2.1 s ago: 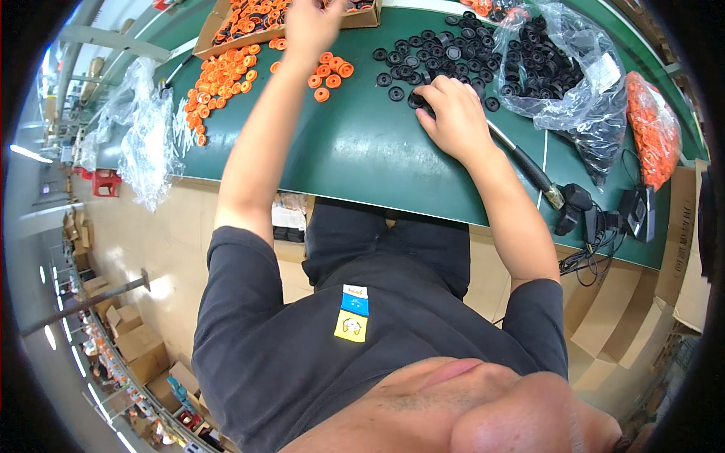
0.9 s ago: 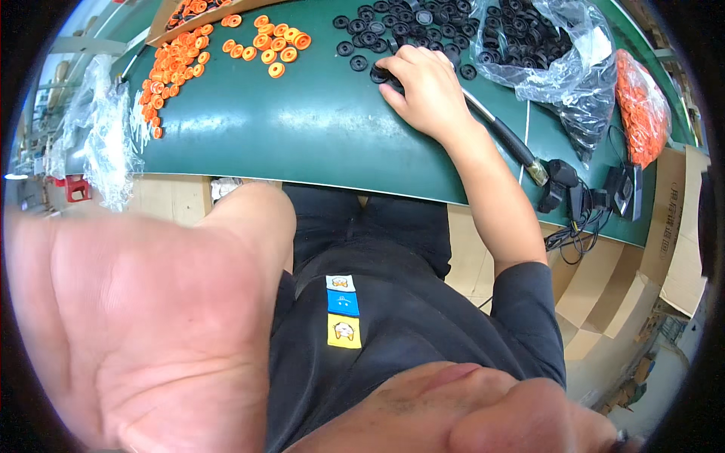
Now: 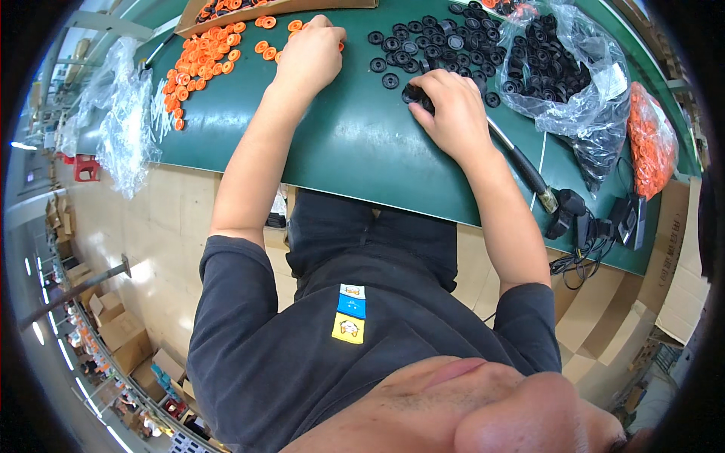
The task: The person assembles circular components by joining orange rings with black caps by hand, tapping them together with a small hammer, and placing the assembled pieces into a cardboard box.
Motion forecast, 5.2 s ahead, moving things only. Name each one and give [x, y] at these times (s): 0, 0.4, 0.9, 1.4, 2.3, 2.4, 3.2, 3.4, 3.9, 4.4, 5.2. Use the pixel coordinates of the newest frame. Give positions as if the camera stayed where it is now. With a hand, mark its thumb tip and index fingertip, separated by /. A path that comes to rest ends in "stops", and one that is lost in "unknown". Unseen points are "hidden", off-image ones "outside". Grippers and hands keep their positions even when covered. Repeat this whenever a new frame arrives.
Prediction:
orange ring: hidden [396, 52] [418, 80] [422, 81] stops
left hand: [334, 45]/[339, 37] [394, 56]/[401, 47] [415, 91]/[423, 68] [416, 91]/[427, 69] [410, 87]/[423, 71] [409, 87]/[423, 71] [413, 86]/[423, 72] [413, 86]/[424, 69] [412, 88]/[423, 71] stops
right hand: [415, 104]/[415, 85] [416, 100]/[415, 78] [427, 93]/[430, 65] [424, 93]/[432, 64] [420, 94]/[426, 70] stops

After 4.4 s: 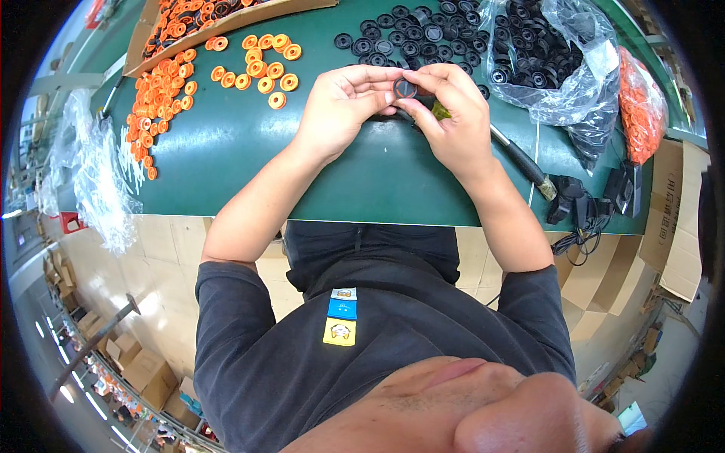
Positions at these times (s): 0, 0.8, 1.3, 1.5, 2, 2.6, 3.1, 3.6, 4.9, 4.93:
orange ring: [404, 88] [404, 90] [402, 91] [403, 92] [405, 94] [407, 83] [409, 89] [412, 90] [392, 139] [392, 139]
black round cap: [406, 88] [405, 90] [403, 91] [404, 92] [406, 94] [406, 87] [409, 92] [412, 89] [393, 135] [393, 135]
left hand: [392, 94]/[401, 72] [393, 95]/[402, 77] [390, 96]/[398, 77] [391, 97]/[401, 78] [395, 90]/[402, 81] [397, 93]/[401, 72] [406, 92]/[408, 75] [405, 87]/[406, 75] [386, 67]/[384, 61] [384, 66]/[382, 60]
right hand: [403, 103]/[407, 76] [401, 105]/[409, 79] [401, 106]/[407, 80] [402, 106]/[409, 81] [401, 108]/[407, 80] [409, 94]/[407, 78] [411, 96]/[408, 84] [426, 80]/[409, 81] [501, 135]/[495, 123] [497, 139]/[491, 125]

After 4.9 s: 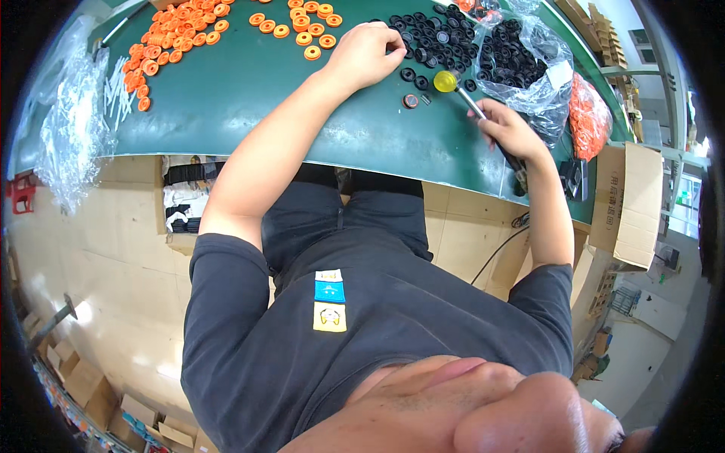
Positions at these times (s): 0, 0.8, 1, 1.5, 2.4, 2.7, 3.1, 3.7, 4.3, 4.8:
small hammer with yellow and black head: [485, 119] [459, 133] [461, 132] [447, 147] [460, 134] [475, 136] [499, 109] stops
orange ring: [411, 102] [411, 102] [411, 102] [411, 102] [411, 102] [403, 98] [393, 35] hidden hidden hidden
black round cap: [411, 101] [411, 101] [411, 101] [411, 101] [411, 101] [403, 97] [393, 34] hidden hidden hidden
black round cap: hidden hidden hidden hidden hidden hidden hidden hidden [420, 72] [444, 61]
left hand: [401, 52]/[398, 49] [398, 50]/[395, 46] [398, 50]/[394, 46] [399, 50]/[394, 47] [402, 76]/[409, 65] [398, 109]/[408, 96] [391, 48]/[391, 35] outside [324, 6]/outside [423, 67]/[425, 51]
right hand: [477, 124]/[471, 115] [458, 140]/[451, 111] [456, 140]/[450, 109] [446, 152]/[439, 120] [452, 143]/[451, 117] [463, 141]/[463, 116] [414, 92]/[413, 66] [409, 88]/[405, 76] [418, 81]/[421, 65] [438, 70]/[441, 49]

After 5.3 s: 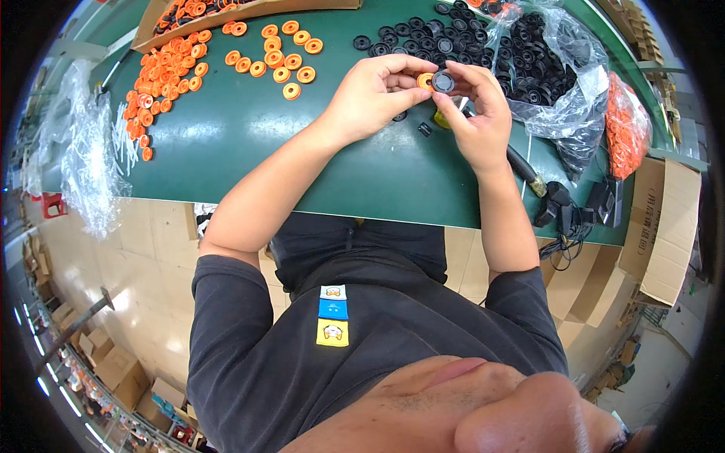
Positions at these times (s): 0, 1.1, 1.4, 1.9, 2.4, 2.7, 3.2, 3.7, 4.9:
orange ring: [426, 82] [429, 88] [424, 88] [425, 92] [422, 93] [423, 93] [422, 94] [419, 96] [428, 91]
black round cap: [443, 82] [434, 88] [430, 89] [428, 93] [426, 94] [426, 94] [424, 95] [420, 96] [428, 94]
left hand: [426, 95]/[433, 71] [419, 93]/[429, 77] [414, 92]/[426, 77] [410, 94]/[423, 79] [411, 95]/[421, 68] [411, 97]/[421, 68] [412, 93]/[420, 71] [416, 89]/[417, 76] [424, 90]/[425, 77]
right hand: [436, 95]/[444, 69] [427, 102]/[435, 75] [425, 104]/[434, 79] [423, 106]/[433, 83] [421, 108]/[430, 84] [419, 107]/[429, 84] [419, 109]/[427, 86] [417, 107]/[424, 84] [429, 94]/[426, 82]

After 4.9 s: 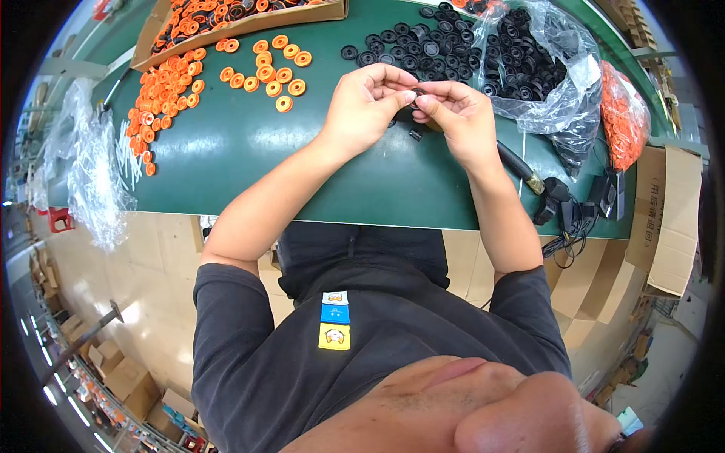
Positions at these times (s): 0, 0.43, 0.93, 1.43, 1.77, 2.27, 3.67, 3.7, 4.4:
small hammer with yellow and black head: [500, 148] [500, 148] [489, 141] [494, 146] [473, 176] [458, 170] [460, 178] [461, 178] [471, 159]
orange ring: [417, 95] [413, 116] [402, 141] stops
black round cap: [417, 97] [413, 115] [400, 140] stops
left hand: [413, 94]/[413, 81] [411, 112]/[415, 105] [402, 124]/[400, 117] [395, 98]/[394, 95] [397, 101]/[394, 96] [397, 102]/[394, 97] [392, 97]/[396, 93] [392, 97]/[395, 93] [394, 117]/[399, 103]
right hand: [418, 97]/[415, 86] [448, 75]/[440, 70] [491, 125]/[494, 111] [485, 132]/[487, 114] [482, 165]/[470, 136] [471, 161]/[456, 129] [468, 172]/[458, 143] [468, 171]/[458, 141] [467, 152]/[466, 128]

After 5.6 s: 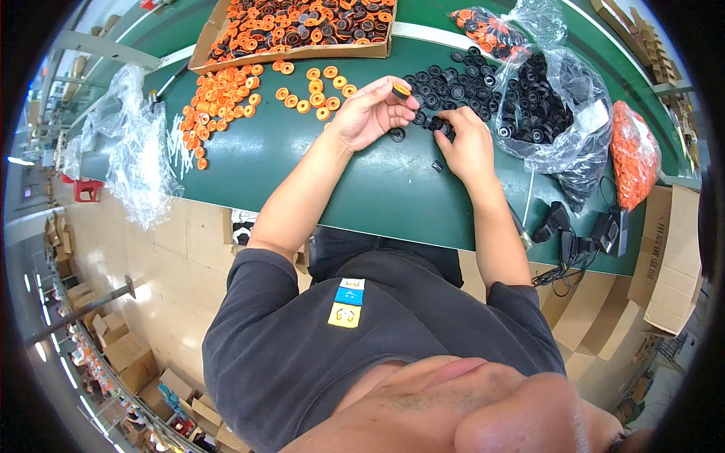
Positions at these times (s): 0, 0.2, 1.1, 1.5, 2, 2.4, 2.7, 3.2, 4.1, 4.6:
orange ring: hidden hidden hidden [430, 111] [423, 115] [425, 121] [426, 120] [426, 124] stops
black round cap: hidden hidden [447, 118] [453, 116] [431, 118] [434, 122] [433, 121] [433, 125] stops
left hand: [384, 82]/[406, 87] [379, 73]/[400, 75] [354, 86]/[355, 80] [428, 116]/[437, 102] [425, 122]/[431, 107] [422, 127]/[432, 108] [419, 125]/[430, 108] [419, 129]/[430, 114] [416, 134]/[426, 120] [413, 130]/[426, 118]
right hand: [437, 133]/[440, 118] [436, 133]/[443, 119] [442, 116]/[447, 113] [452, 115]/[452, 114] [434, 127]/[439, 107] [431, 133]/[437, 113] [430, 133]/[437, 111] [429, 135]/[434, 114] [424, 141]/[429, 120] [424, 139]/[429, 117]

